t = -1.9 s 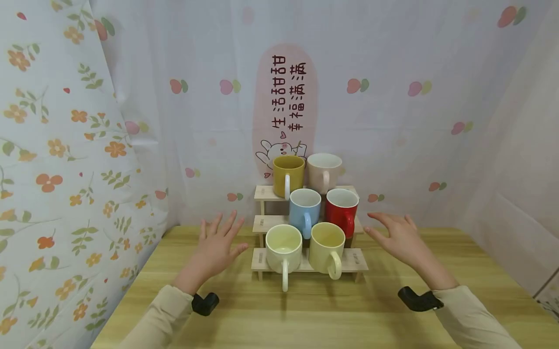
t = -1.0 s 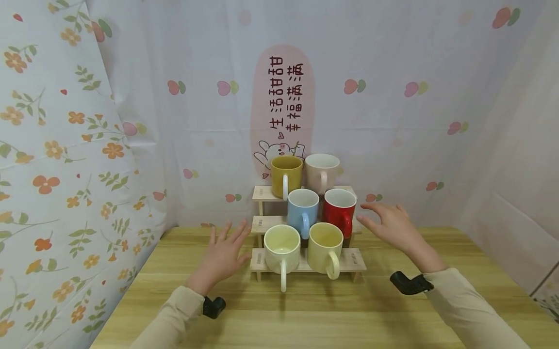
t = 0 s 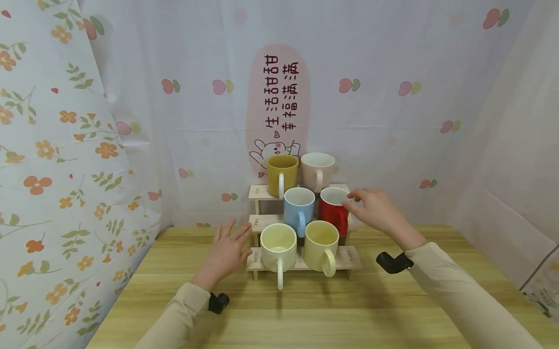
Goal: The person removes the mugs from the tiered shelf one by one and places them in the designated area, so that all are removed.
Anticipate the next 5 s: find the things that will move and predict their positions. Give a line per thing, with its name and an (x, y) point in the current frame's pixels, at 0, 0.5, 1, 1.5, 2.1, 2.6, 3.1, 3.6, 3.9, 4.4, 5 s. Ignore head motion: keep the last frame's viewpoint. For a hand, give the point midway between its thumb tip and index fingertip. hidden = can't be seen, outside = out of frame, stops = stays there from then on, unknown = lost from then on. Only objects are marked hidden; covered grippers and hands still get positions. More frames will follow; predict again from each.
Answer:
pale pink mug: (317, 172) (317, 172) (317, 172) (317, 172) (317, 172) (317, 172) (317, 172) (316, 170) (316, 170) (321, 162) (337, 157)
right hand: (349, 201) (347, 203) (343, 199) (342, 191) (343, 180) (329, 178) (318, 184) (320, 183) (322, 181) (329, 172) (349, 166)

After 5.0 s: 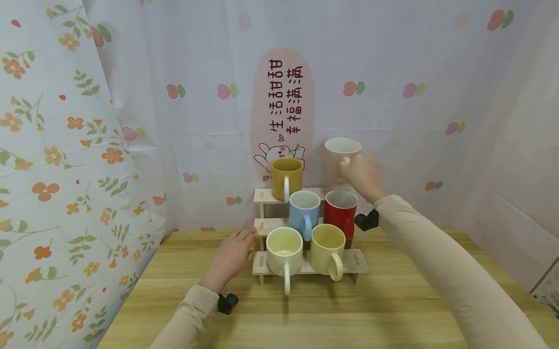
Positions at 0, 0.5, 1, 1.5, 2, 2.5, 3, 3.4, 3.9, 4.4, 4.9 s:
pale pink mug: (341, 160) (359, 159) (370, 167) (377, 178) (375, 191) (373, 204) (370, 214) (368, 220) (366, 222) stops
right hand: (354, 169) (372, 170) (384, 178) (391, 189) (388, 202) (384, 214) (379, 225) (374, 230) (371, 233) stops

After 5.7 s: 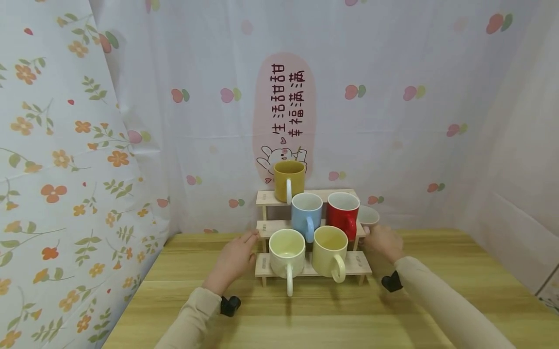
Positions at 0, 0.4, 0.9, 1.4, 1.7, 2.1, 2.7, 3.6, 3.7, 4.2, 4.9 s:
right hand: (369, 233) (370, 235) (375, 235) (376, 227) (375, 218) (374, 208) (357, 201) (329, 198) (326, 198) (313, 195) (294, 190)

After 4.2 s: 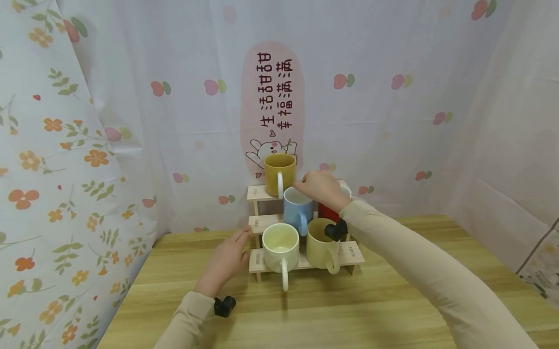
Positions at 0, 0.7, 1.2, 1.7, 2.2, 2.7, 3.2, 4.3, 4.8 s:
mustard yellow mug with white handle: (280, 174) (280, 174) (280, 175) (280, 175) (278, 172) (282, 165) (295, 160) (346, 156) (362, 161)
right hand: (305, 189) (285, 184) (282, 186) (281, 187) (282, 184) (289, 176) (307, 171) (361, 166) (378, 171)

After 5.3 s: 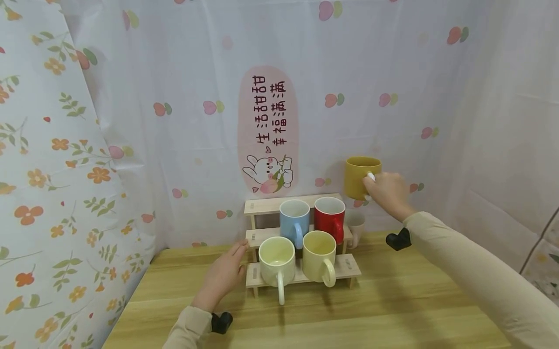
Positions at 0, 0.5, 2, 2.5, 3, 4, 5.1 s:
mustard yellow mug with white handle: (362, 178) (371, 188) (383, 230) (380, 233) (379, 230) (376, 227) (375, 224)
right hand: (378, 186) (388, 197) (394, 240) (391, 244) (387, 245) (383, 244) (383, 240)

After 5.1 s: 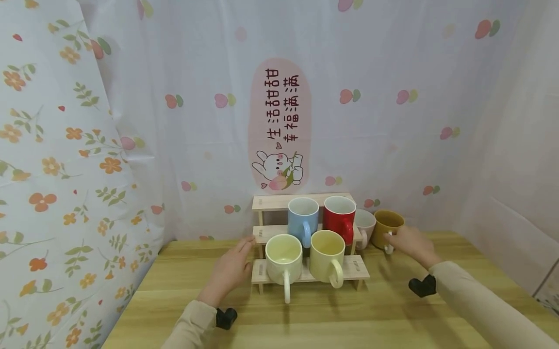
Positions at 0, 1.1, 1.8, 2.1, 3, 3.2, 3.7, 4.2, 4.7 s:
red mug: (339, 218) (339, 218) (339, 218) (339, 218) (339, 217) (341, 217) (350, 216) (370, 218) (398, 225)
right hand: (394, 243) (382, 238) (364, 228) (352, 233) (354, 231) (357, 230) (369, 230) (391, 234) (420, 242)

